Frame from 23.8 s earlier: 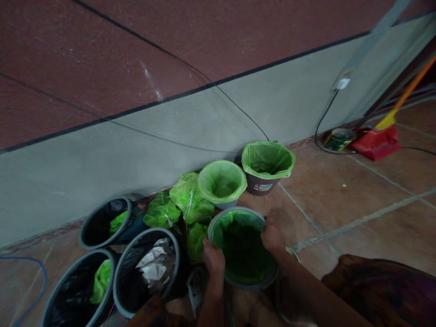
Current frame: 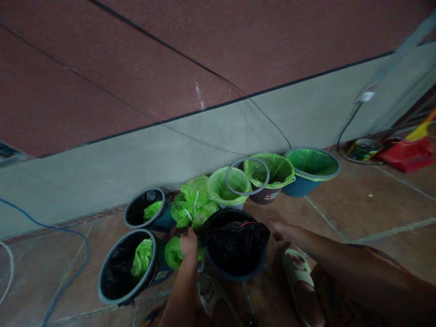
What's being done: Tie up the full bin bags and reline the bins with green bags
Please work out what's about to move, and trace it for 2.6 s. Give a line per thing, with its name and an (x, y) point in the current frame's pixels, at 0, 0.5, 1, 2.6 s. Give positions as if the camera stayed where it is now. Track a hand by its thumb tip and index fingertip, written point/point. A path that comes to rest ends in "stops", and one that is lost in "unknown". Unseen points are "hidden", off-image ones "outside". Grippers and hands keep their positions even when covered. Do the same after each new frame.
right hand: (261, 218)/(263, 227) (255, 215)/(254, 218) (250, 215)/(247, 214) (258, 239)/(253, 238)

